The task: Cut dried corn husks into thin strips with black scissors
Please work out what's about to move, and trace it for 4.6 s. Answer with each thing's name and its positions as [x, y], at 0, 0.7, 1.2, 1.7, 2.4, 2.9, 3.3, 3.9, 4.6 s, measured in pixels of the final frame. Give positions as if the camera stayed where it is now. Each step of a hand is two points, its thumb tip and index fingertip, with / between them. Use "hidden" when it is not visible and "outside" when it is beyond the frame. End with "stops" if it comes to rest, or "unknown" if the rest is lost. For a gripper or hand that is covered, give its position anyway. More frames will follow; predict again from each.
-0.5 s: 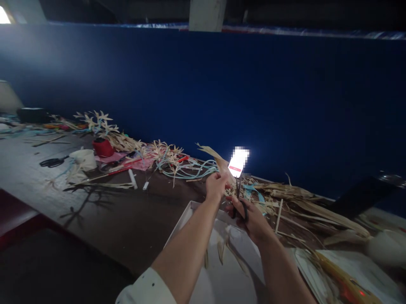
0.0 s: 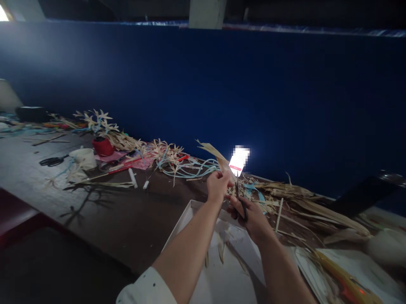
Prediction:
black scissors: [239, 198] [242, 194] [243, 194] [247, 194] [242, 199] [242, 203] [249, 199] [266, 199] [273, 198]
dried corn husk: [219, 158] [217, 162] [218, 165] [219, 163] [227, 155] [239, 159] [226, 161] [268, 184] [270, 185]
left hand: [229, 171]/[228, 177] [233, 172]/[232, 177] [233, 173]/[231, 178] [230, 171]/[230, 178] [231, 175]/[232, 177] [235, 175]/[234, 182] [227, 173]/[227, 180] [250, 200]/[249, 200] [249, 195]/[245, 199]
right hand: [232, 197]/[227, 199] [236, 194]/[236, 206] [236, 194]/[236, 205] [238, 193]/[240, 203] [232, 202]/[232, 198] [233, 204]/[233, 201] [239, 197]/[239, 195] [252, 193]/[258, 190] [258, 193]/[260, 193]

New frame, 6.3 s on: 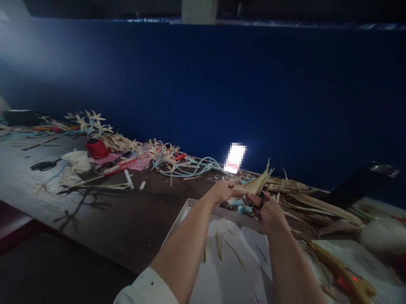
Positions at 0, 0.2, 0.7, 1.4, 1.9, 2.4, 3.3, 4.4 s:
black scissors: [261, 198] [263, 196] [266, 194] [268, 194] [270, 194] [242, 202] [242, 200] [247, 199]
dried corn husk: [255, 184] [256, 183] [259, 180] [259, 181] [242, 176] [230, 168] [235, 165] [249, 168]
left hand: [247, 192]/[239, 196] [248, 194]/[242, 196] [247, 191]/[243, 194] [247, 189]/[244, 190] [238, 186]/[235, 188] [228, 177]/[226, 180] [232, 177]/[230, 181] [237, 179]/[233, 184]
right hand: [248, 194]/[250, 192] [249, 193]/[252, 193] [251, 190]/[255, 193] [253, 191]/[255, 193] [257, 186]/[258, 184] [233, 204]/[231, 204] [236, 203]/[232, 200] [240, 202]/[236, 198]

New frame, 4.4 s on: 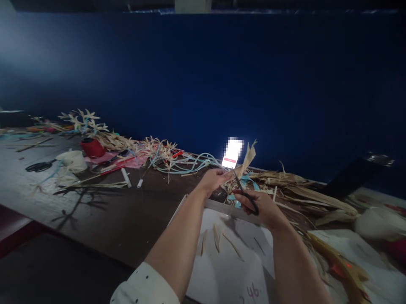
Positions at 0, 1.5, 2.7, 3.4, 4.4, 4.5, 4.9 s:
dried corn husk: [246, 162] [241, 164] [223, 151] stops
right hand: [237, 196]/[233, 192] [239, 196]/[235, 192] [228, 194]/[225, 190] stops

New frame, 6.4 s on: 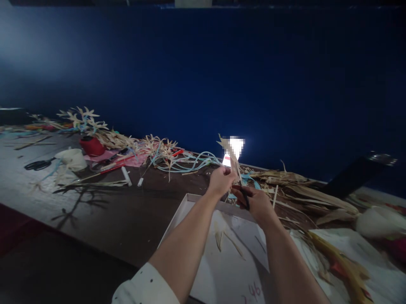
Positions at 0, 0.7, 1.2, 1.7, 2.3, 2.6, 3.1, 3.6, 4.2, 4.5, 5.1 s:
black scissors: [242, 189] [242, 191] [241, 192] [242, 193] [256, 185] [264, 184] [258, 183] [258, 184] [247, 194] [255, 187] [262, 182]
dried corn husk: [231, 155] [229, 159] [228, 160] [228, 161] [224, 158] [241, 164] [241, 168] [242, 172] [220, 164] [221, 169] [242, 182]
left hand: [236, 173]/[235, 177] [234, 168]/[231, 172] [234, 169]/[232, 172] [234, 169]/[231, 172] [230, 168]/[229, 172] [243, 177]/[239, 180] [244, 177]/[241, 180] [241, 178]/[237, 181] [225, 169]/[223, 175] [225, 177]/[224, 182] [241, 188]/[238, 193]
right hand: [233, 189]/[232, 187] [232, 189]/[231, 188] [231, 190]/[229, 189] [232, 190]/[230, 190] [243, 185]/[245, 181] [249, 182]/[254, 174] [245, 185]/[247, 178] [244, 185]/[245, 186] [238, 201]/[236, 192] [242, 190]/[243, 182] [249, 183]/[250, 178]

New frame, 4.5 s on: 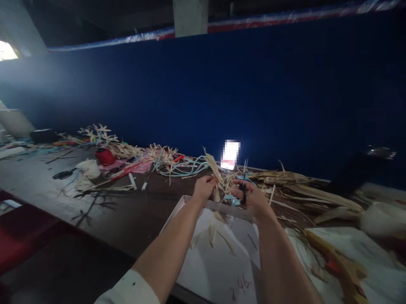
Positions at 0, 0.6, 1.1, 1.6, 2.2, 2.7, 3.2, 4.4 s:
black scissors: [244, 186] [250, 181] [252, 181] [252, 182] [239, 186] [227, 199] [228, 196] [230, 194]
dried corn husk: [214, 171] [232, 182] [233, 180] [235, 178] [221, 175] [210, 165] [220, 168] [221, 168]
left hand: [218, 179]/[218, 183] [230, 188]/[230, 193] [228, 187]/[226, 194] [230, 189]/[228, 193] [221, 184]/[219, 185] [212, 176]/[211, 178] [218, 180]/[216, 181] [221, 180]/[217, 183]
right hand: [231, 189]/[234, 182] [237, 182]/[240, 177] [238, 183]/[241, 177] [239, 182]/[242, 179] [229, 185]/[229, 180] [219, 204]/[219, 203] [220, 200]/[219, 198] [224, 196]/[225, 204]

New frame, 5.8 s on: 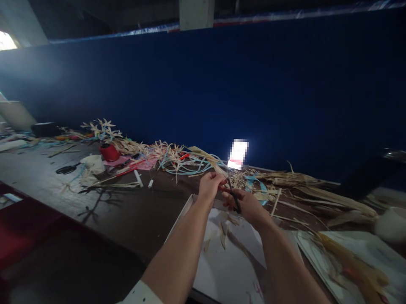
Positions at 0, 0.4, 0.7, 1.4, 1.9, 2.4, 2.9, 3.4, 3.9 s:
dried corn husk: [209, 159] [209, 160] [210, 158] [217, 151] [217, 152] [219, 155] [220, 156] [217, 161] [218, 165]
right hand: [224, 195]/[221, 191] [226, 193]/[223, 192] [227, 193]/[224, 193] [228, 197]/[226, 199] stops

